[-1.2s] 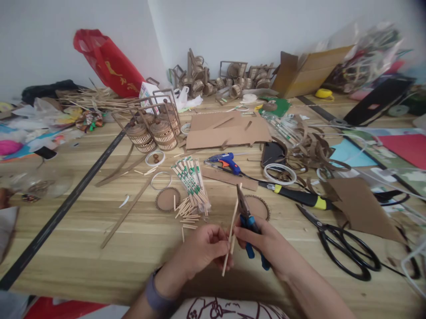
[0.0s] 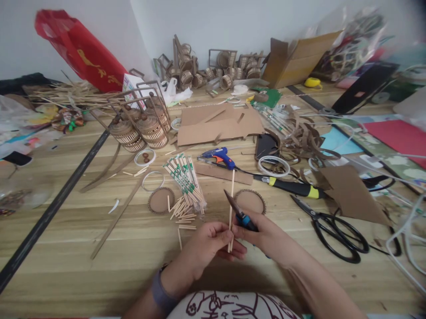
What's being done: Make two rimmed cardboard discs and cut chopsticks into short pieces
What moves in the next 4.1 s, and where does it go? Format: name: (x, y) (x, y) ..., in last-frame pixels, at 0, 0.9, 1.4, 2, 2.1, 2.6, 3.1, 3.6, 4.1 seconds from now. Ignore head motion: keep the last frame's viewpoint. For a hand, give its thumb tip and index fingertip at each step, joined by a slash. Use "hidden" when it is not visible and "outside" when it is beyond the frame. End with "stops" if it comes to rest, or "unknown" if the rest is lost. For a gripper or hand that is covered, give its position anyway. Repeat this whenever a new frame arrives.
blue-handled pliers: (245, 221) (241, 226) (250, 218) (251, 224) (247, 226) (245, 230) (242, 237) (251, 236) (254, 244)
long wooden chopstick: (232, 211) (216, 199) (232, 205) (218, 199) (217, 199) (220, 202) (216, 192) (213, 192) (233, 212)
short chopstick piece: (232, 242) (225, 225) (234, 242) (225, 227) (225, 225) (226, 226) (230, 222) (223, 225) (227, 244)
left hand: (240, 230)/(237, 239) (233, 218)/(231, 228) (245, 236)/(241, 246) (235, 220)/(234, 232) (232, 217)/(232, 227) (233, 219)/(233, 229) (235, 217)/(241, 225) (231, 220)/(231, 230) (239, 241)/(239, 249)
right hand: (228, 225)/(236, 233) (226, 235)/(231, 225) (229, 225)/(238, 224) (230, 230)/(234, 222) (231, 235)/(234, 223) (234, 233)/(234, 224) (233, 239)/(229, 241) (249, 254)/(237, 246) (254, 263)/(246, 261)

